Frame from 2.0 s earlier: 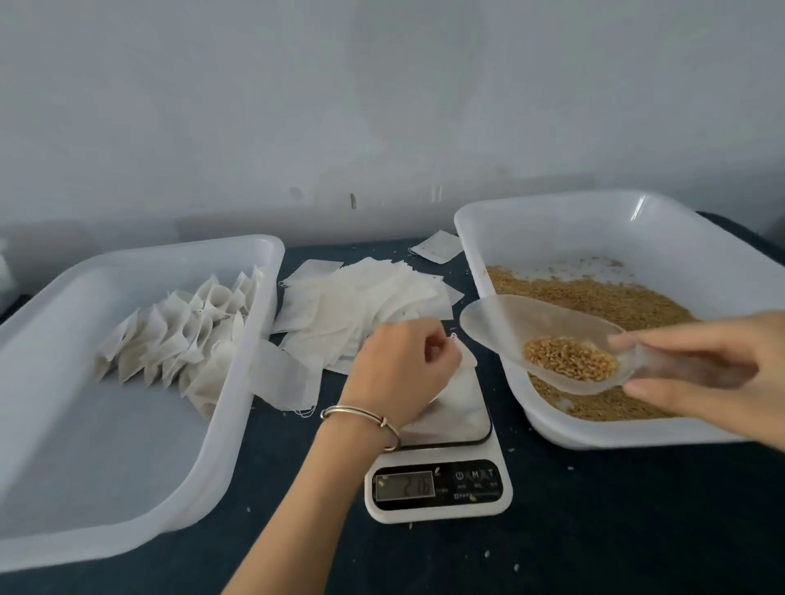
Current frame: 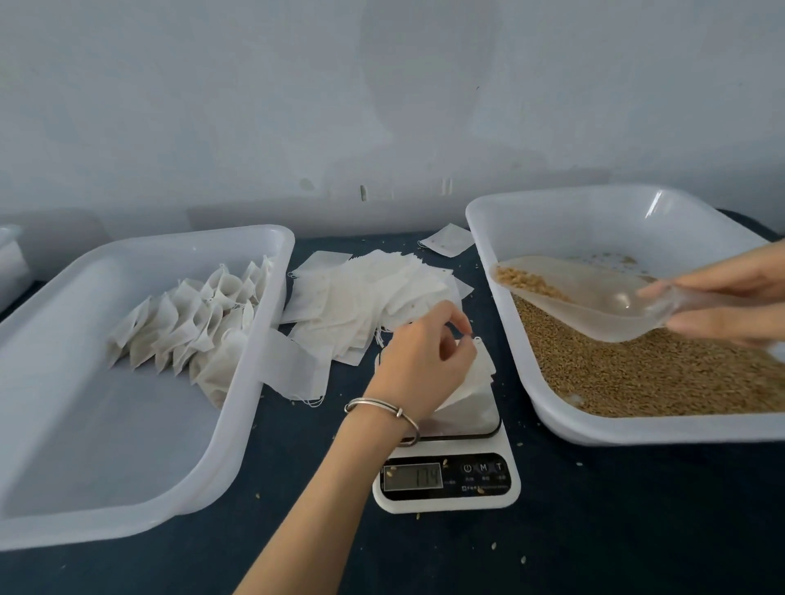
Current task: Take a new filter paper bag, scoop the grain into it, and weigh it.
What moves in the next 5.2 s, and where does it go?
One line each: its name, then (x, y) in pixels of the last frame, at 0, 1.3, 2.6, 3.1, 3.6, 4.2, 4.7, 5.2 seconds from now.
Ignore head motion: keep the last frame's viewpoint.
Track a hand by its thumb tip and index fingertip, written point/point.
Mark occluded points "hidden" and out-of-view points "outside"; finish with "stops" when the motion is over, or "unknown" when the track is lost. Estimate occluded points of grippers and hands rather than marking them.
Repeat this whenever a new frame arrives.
white filter paper bag: hidden (458, 379) (443, 372) (442, 375) (440, 376) (441, 377) (442, 377) (457, 394)

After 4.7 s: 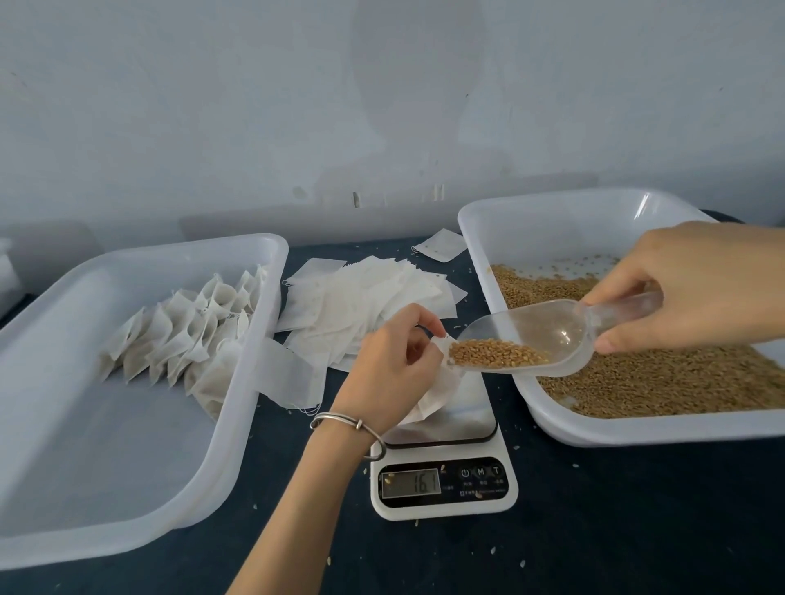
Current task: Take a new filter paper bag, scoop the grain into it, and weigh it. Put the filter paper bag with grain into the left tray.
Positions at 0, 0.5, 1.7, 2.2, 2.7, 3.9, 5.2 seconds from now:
white filter paper bag: (438, 382) (453, 398) (478, 404) (392, 346) (176, 373) stops
white filter paper bag: (291, 374) (291, 374) (291, 374) (291, 374) (291, 374) (385, 351) (412, 421)

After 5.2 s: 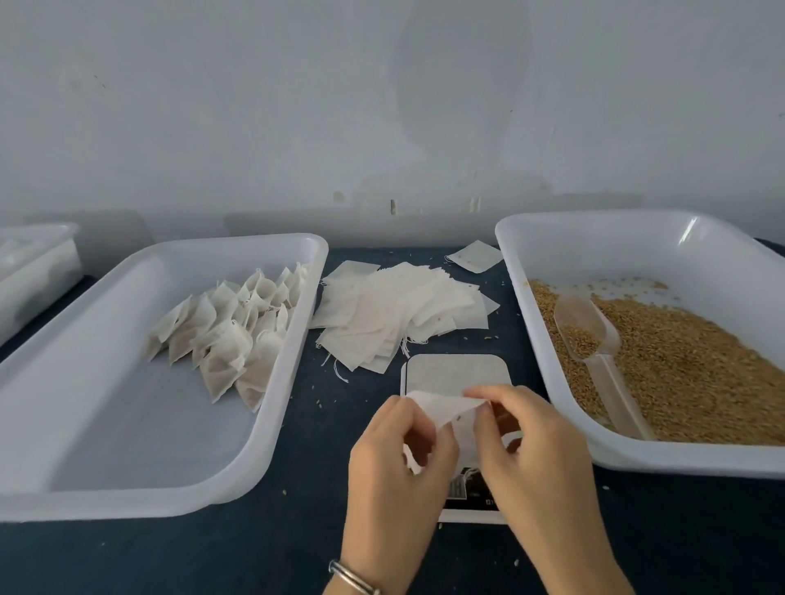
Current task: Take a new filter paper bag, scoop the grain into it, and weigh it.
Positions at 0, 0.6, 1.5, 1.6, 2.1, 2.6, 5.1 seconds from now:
clear plastic scoop: (595, 350) (595, 350) (595, 350) (595, 350) (605, 349) (640, 345) hidden
white filter paper bag: (446, 423) (433, 439) (457, 464) (450, 456) (439, 432) (436, 423) hidden
left hand: (450, 417)/(433, 455) (416, 430)/(423, 436) (470, 463)/(480, 439) (470, 453)/(467, 434) (478, 443)/(457, 417) (473, 437)/(456, 415) unknown
right hand: (472, 406)/(459, 387) (447, 453)/(419, 461) (435, 472)/(443, 497) (475, 466)/(436, 449) (593, 366)/(624, 377) (666, 372)/(643, 349) unknown

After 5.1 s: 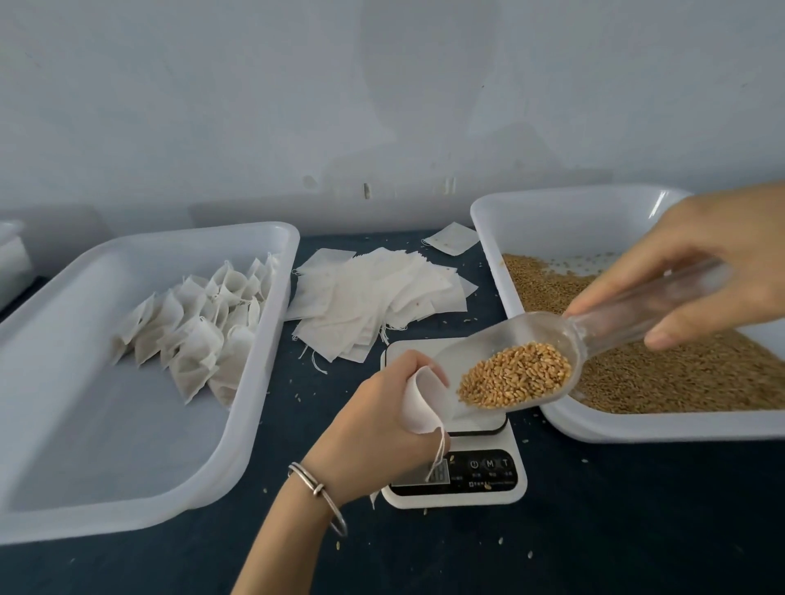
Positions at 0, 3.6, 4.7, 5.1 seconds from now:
clear plastic scoop: hidden (581, 310) (562, 319) (561, 319)

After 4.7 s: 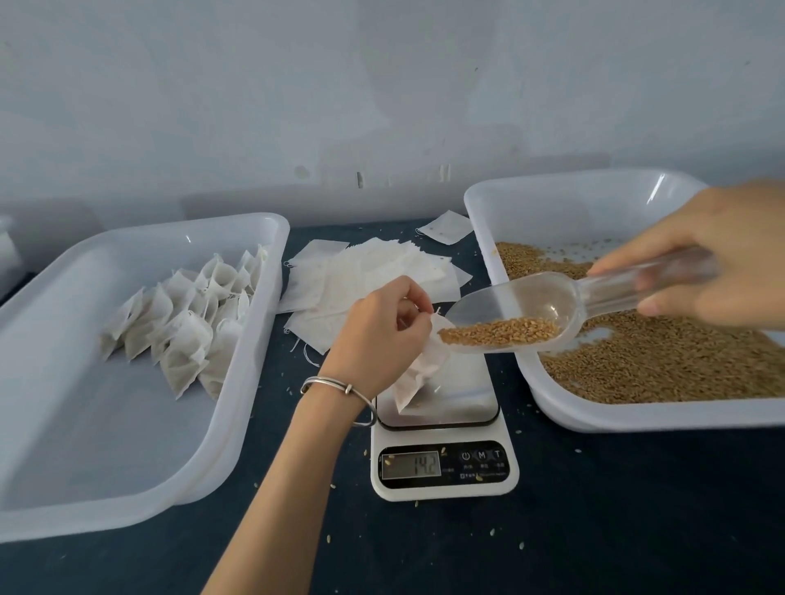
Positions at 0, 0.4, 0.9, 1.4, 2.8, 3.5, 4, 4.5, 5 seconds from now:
clear plastic scoop: (552, 308) (551, 308) (548, 305) (550, 308) (586, 275) (584, 279) (582, 283) stops
white filter paper bag: (421, 364) (420, 366) (420, 365) (420, 365) (441, 366) (441, 366) (441, 366) (477, 359) (453, 319)
left hand: (420, 312)/(430, 315) (422, 314)/(433, 317) (421, 314)/(432, 316) (419, 313)/(431, 315) (311, 393)/(323, 402) (324, 380)/(332, 392) (351, 384)/(358, 391) (484, 356)/(476, 333) (449, 322)/(455, 328)
right hand: (614, 300)/(569, 244) (610, 303)/(570, 254) (611, 300)/(582, 271) (612, 310)/(568, 263) (616, 319)/(623, 271) (616, 323)/(619, 270) (615, 327)/(616, 285) (618, 326)/(609, 291) (616, 328)/(605, 296)

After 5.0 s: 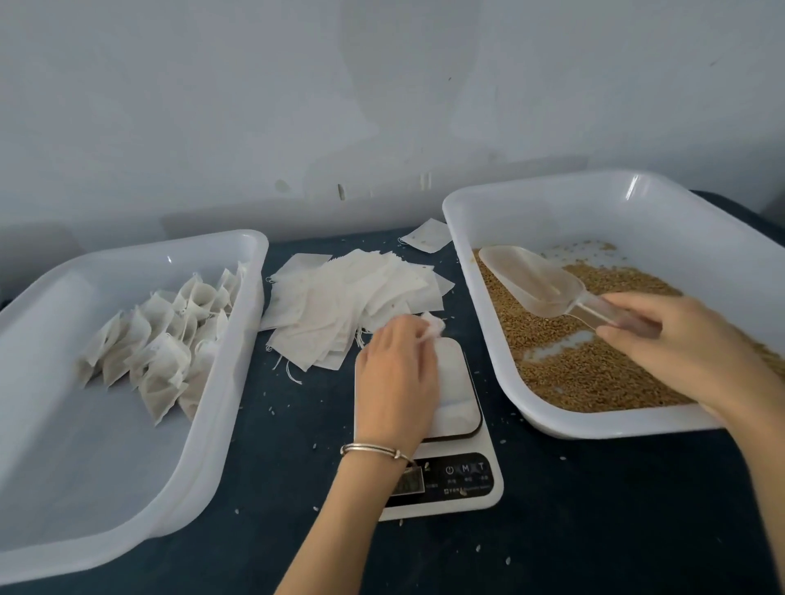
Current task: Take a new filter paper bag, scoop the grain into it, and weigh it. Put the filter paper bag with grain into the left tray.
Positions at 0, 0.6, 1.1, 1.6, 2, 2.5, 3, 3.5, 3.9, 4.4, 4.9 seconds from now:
clear plastic scoop: (554, 292) hidden hidden (544, 340) stops
white filter paper bag: (430, 331) hidden hidden (115, 384) stops
white filter paper bag: hidden hidden hidden hidden (316, 324) (316, 324) (320, 323) (331, 328) (340, 349) (401, 406) (396, 381)

